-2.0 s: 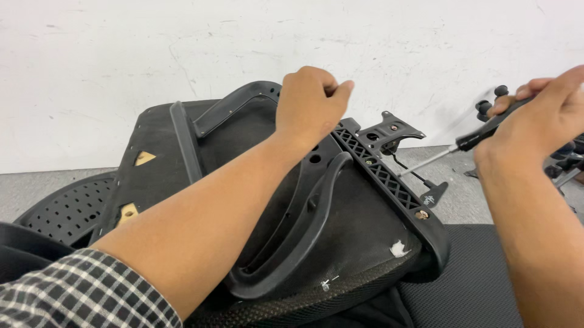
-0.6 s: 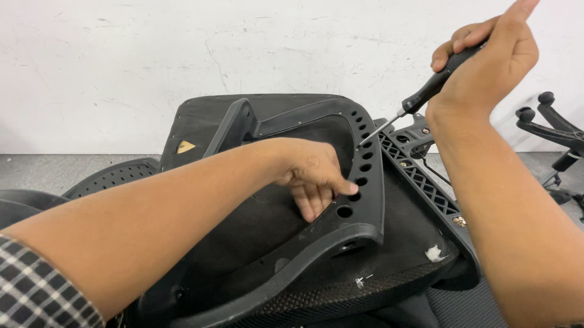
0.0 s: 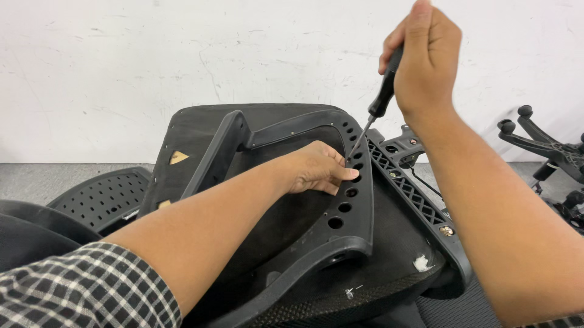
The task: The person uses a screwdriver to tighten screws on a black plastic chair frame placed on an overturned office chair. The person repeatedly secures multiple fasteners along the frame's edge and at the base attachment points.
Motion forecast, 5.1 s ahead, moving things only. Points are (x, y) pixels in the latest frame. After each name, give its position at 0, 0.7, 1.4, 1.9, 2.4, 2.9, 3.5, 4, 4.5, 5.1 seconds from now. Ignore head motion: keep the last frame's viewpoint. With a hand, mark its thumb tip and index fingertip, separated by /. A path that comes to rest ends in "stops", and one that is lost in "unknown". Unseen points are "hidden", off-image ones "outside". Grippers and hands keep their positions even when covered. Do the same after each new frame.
black-handled screwdriver: (378, 108) (367, 105) (367, 107) (364, 107) (355, 104) (361, 103) (365, 104) stops
left hand: (357, 173)/(352, 175) (355, 172)/(351, 175) (355, 173)/(351, 176) (355, 172)/(351, 175) (355, 174)/(352, 178) (354, 174)/(350, 179) (355, 177)/(343, 187) (355, 177)/(343, 186) stops
right hand: (424, 9)/(398, 52) (366, 58)/(373, 60) (362, 66)/(380, 69) (351, 68)/(379, 71) (346, 79)/(356, 76) (371, 79)/(364, 87) (363, 78)/(353, 83) (369, 78)/(356, 77) (366, 57)/(366, 37) (389, 48)/(381, 31)

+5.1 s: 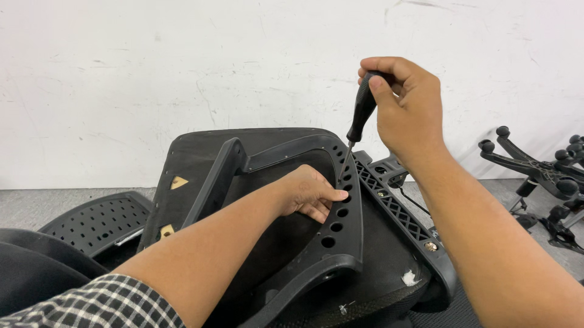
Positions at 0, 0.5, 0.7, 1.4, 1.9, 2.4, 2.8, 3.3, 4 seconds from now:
left hand: (345, 195)/(336, 202) (349, 148)/(349, 133) (352, 135)/(358, 127) (356, 129)/(358, 131) (360, 138)/(354, 130) (357, 139)/(353, 128) (366, 149)/(356, 139) (372, 167)/(361, 137) (350, 189)/(347, 148)
right hand: (371, 84)/(364, 69) (370, 78)/(361, 68) (352, 88)/(360, 71) (364, 84)/(355, 69) (360, 83)/(347, 72) (361, 80)/(351, 74) (349, 89)/(351, 79) (352, 90)/(354, 79) (374, 85)/(366, 72)

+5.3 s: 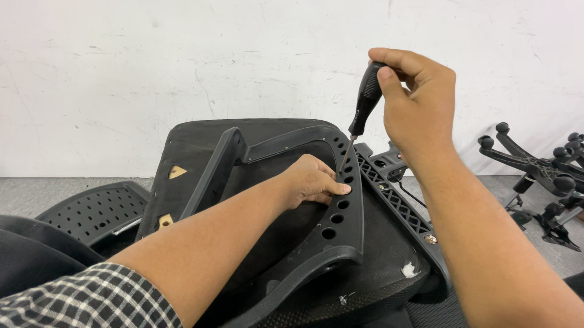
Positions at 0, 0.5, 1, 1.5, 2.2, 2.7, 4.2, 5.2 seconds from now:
black-handled screwdriver: (358, 127) (358, 126) (358, 128) (356, 129) (357, 127) (360, 128) (387, 125) (397, 171)
left hand: (347, 190)/(344, 187) (348, 190)/(345, 186) (346, 189)/(345, 186) (348, 188)/(347, 188) (348, 187)/(347, 187) (347, 188)/(345, 188) (339, 171)/(338, 169) (339, 171)/(336, 170)
right hand: (378, 72)/(371, 55) (372, 73)/(368, 55) (368, 73)/(369, 61) (369, 74)/(368, 58) (364, 80)/(366, 62) (368, 82)/(373, 62) (407, 105)/(440, 70) (424, 160)/(447, 166)

